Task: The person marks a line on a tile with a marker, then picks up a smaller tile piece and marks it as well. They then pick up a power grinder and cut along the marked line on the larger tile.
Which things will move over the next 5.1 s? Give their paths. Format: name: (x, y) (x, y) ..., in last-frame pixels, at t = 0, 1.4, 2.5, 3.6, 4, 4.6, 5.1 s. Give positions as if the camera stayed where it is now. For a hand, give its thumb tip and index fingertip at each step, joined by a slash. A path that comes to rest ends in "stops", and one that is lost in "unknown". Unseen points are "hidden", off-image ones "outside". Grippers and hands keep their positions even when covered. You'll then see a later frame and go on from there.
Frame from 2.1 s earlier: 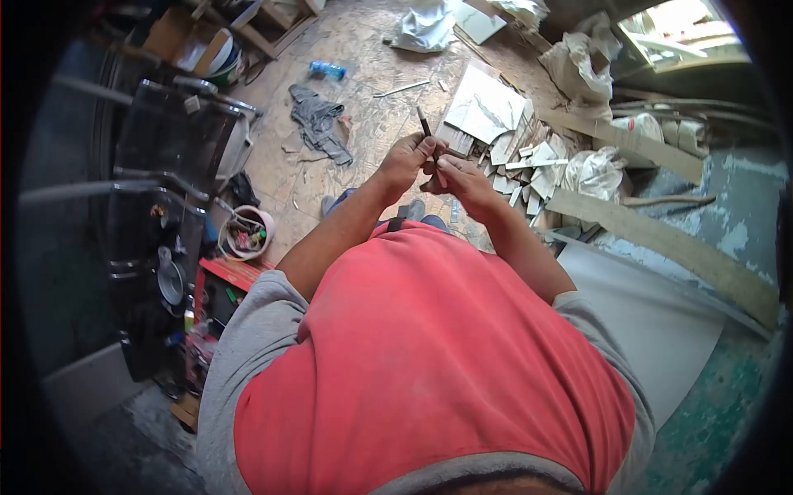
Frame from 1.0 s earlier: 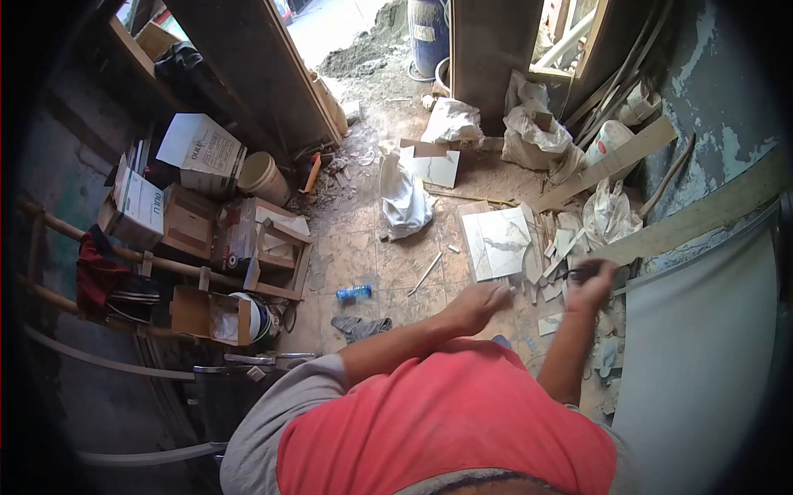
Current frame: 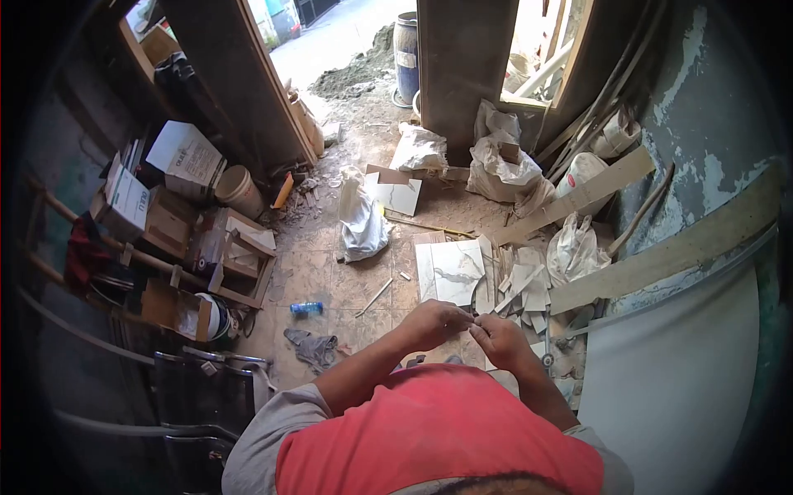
black marker pen: (476, 318) (408, 280) (446, 289) (437, 289) stops
left hand: (464, 328)/(471, 322) (397, 269)/(396, 266) (415, 284)/(417, 285) (423, 286)/(419, 283) (424, 296)/(420, 290) (425, 294)/(421, 292) (423, 304)/(421, 304)
right hand: (474, 330)/(476, 327) (398, 287)/(407, 280) (441, 294)/(444, 293) (432, 295)/(438, 290) stops

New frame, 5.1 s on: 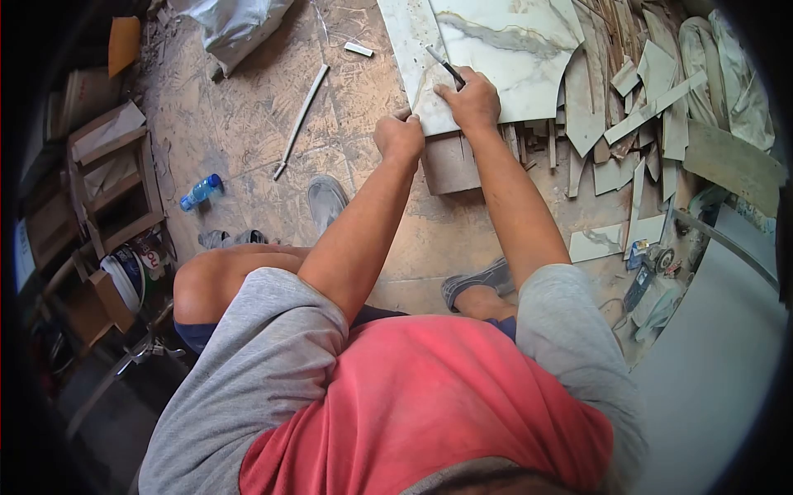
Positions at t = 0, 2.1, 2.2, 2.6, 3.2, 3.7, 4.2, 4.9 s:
black marker pen: (449, 69) hidden (438, 126) (436, 125) (444, 119) outside outside outside
white marker cap: (435, 54) hidden (425, 126) (424, 126) (430, 118) outside outside outside

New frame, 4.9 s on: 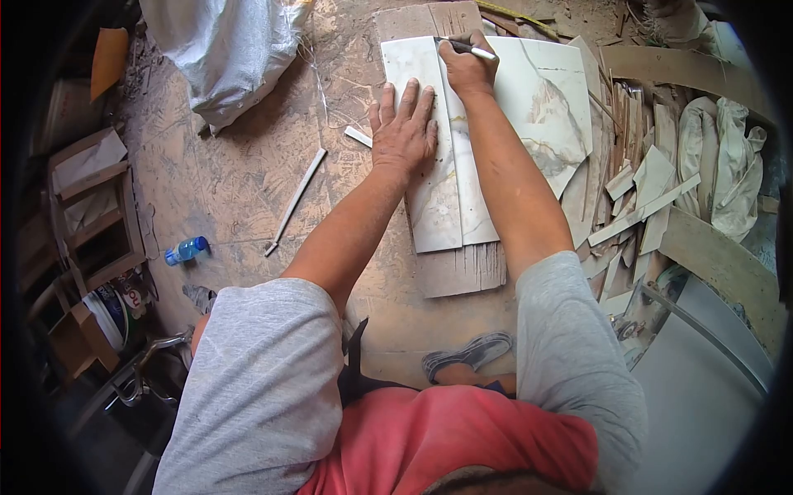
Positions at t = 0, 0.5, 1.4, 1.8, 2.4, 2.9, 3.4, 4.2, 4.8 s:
black marker pen: (466, 47) (477, 163) (479, 267) (503, 264) (465, 255) (462, 244) (465, 267) (592, 393) (599, 305)
white marker cap: (483, 54) (488, 174) (486, 280) (517, 262) (469, 243) (466, 231) (471, 255) (598, 384) (602, 296)
narrow marble tile strip: (426, 143) (424, 144) (427, 149) (431, 163) (425, 159) (425, 150) (431, 163) (523, 368) (532, 308)
right hand: (446, 42)/(455, 43) (462, 152)/(472, 149) (471, 259)/(478, 254) (483, 266)/(487, 263) (449, 258)/(452, 262) (448, 250)/(451, 256) (446, 268)/(446, 274) (579, 396)/(579, 399) (586, 311)/(590, 311)

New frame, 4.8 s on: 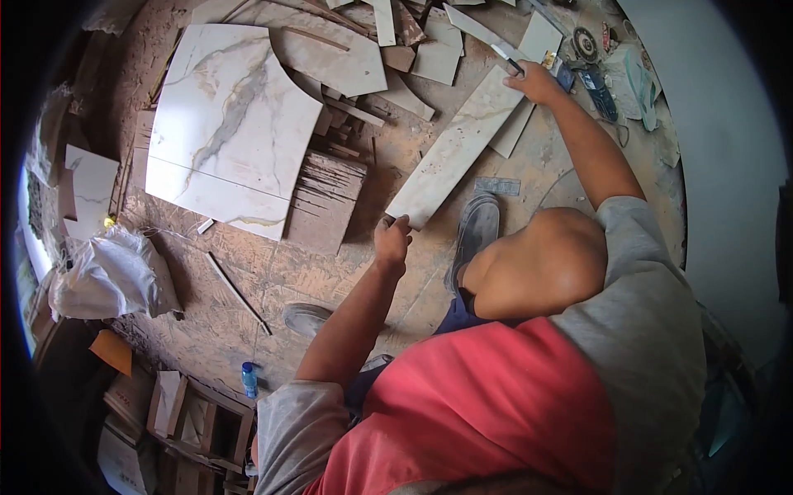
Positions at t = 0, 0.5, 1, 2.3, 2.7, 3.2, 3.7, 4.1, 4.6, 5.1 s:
black marker pen: (511, 62) (497, 69) (558, 57) (491, 101) (422, 141) (469, 111) (436, 130) (438, 154) (499, 120) (539, 132)
white marker cap: (499, 52) (491, 60) (556, 49) (491, 86) (409, 130) (332, 138) (368, 141) (375, 169) (494, 152) (529, 149)
left hand: (406, 217)/(406, 214) (406, 219)/(401, 216) (409, 233)/(399, 226) (461, 95)/(465, 103) (396, 115)/(413, 126) (308, 133)/(324, 129) (351, 129)/(365, 125) (376, 143)/(386, 148) (387, 188)/(393, 186) (388, 188)/(393, 185)
right hand: (505, 83)/(515, 76) (499, 80)/(507, 70) (562, 83)/(567, 55) (490, 119)/(480, 139) (423, 152)/(439, 177) (448, 114)/(444, 124) (414, 139)/(419, 119) (408, 163)/(421, 145) (490, 125)/(502, 123) (531, 127)/(541, 136)

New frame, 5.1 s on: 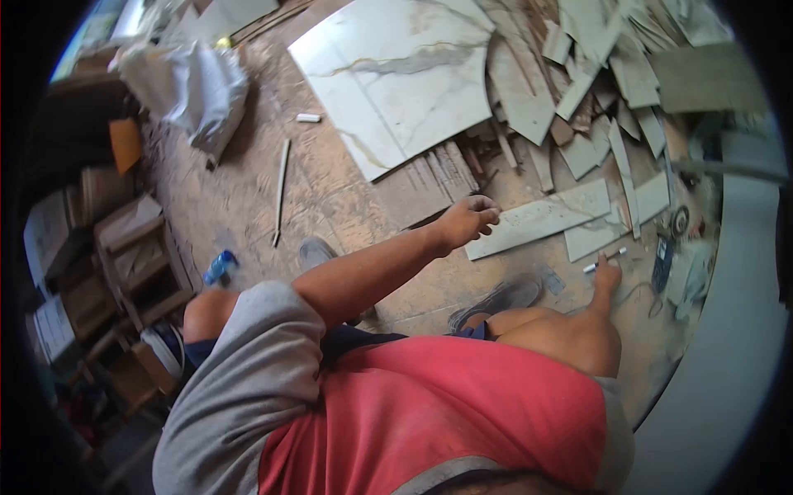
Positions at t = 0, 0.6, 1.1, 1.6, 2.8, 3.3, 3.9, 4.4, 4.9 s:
large marble tile with curved cutout: (396, 74) (396, 74) (396, 74) (396, 74) (396, 74) (396, 74) (413, 80) (361, 71) (273, 101)
blue angle grinder: (665, 254) (665, 254) (665, 254) (664, 246) (658, 256) (662, 318) (603, 366) (584, 379) (625, 327)
left hand: (498, 214)/(499, 215) (503, 240)/(501, 240) (462, 266)/(454, 265) (463, 251)/(454, 248) (446, 229)/(441, 224) (363, 13)/(362, 14) outside outside (190, 51)/(199, 46)
right hand: (601, 252)/(602, 264) (600, 259)/(602, 269) (602, 255)/(609, 269) (650, 248)/(673, 251) (653, 252)/(672, 253) (651, 308)/(675, 306) (589, 362)/(610, 355) (574, 372)/(599, 367) (613, 321)/(633, 316)

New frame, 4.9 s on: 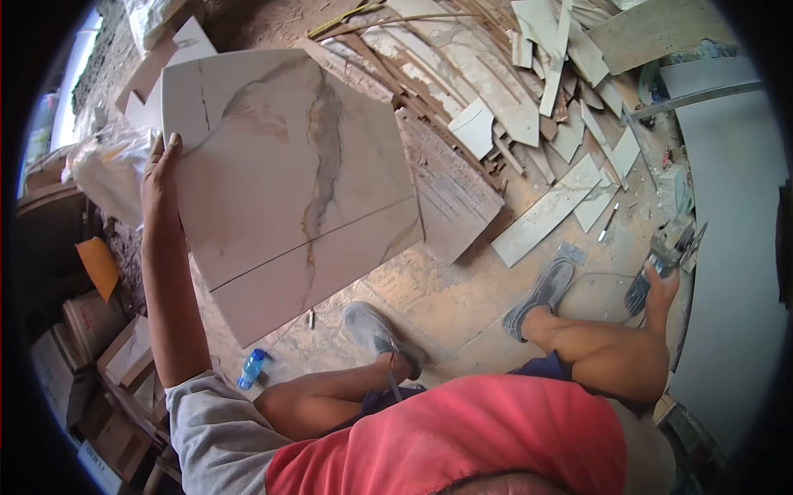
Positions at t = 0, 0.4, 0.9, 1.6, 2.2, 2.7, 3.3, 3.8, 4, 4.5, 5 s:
large marble tile with curved cutout: (287, 177) (260, 158) (317, 172) (367, 160) (377, 154) (377, 151) (385, 165) (371, 175) stops
blue angle grinder: (659, 264) (654, 194) (635, 165) (606, 167) (606, 176) (598, 179) (589, 149) (578, 166) (533, 117) (482, 124) (488, 140)
left hand: (176, 134)/(178, 128) (140, 234)/(148, 204) (273, 274)/(273, 242) (354, 258)/(358, 234) (374, 247)/(386, 228) (379, 245)/(387, 227) (411, 228)/(413, 224) (608, 253)/(591, 202) (572, 192)/(525, 172) (534, 197)/(487, 172) (525, 207)/(484, 194)
right hand: (651, 264)/(661, 253) (641, 196)/(654, 172) (623, 183)/(626, 151) (600, 187)/(600, 160) (599, 195)/(598, 164) (593, 200)/(591, 168) (583, 166)/(571, 135) (608, 144)/(536, 134) (510, 122)/(511, 106) (484, 98)/(482, 86) (479, 102)/(512, 103)

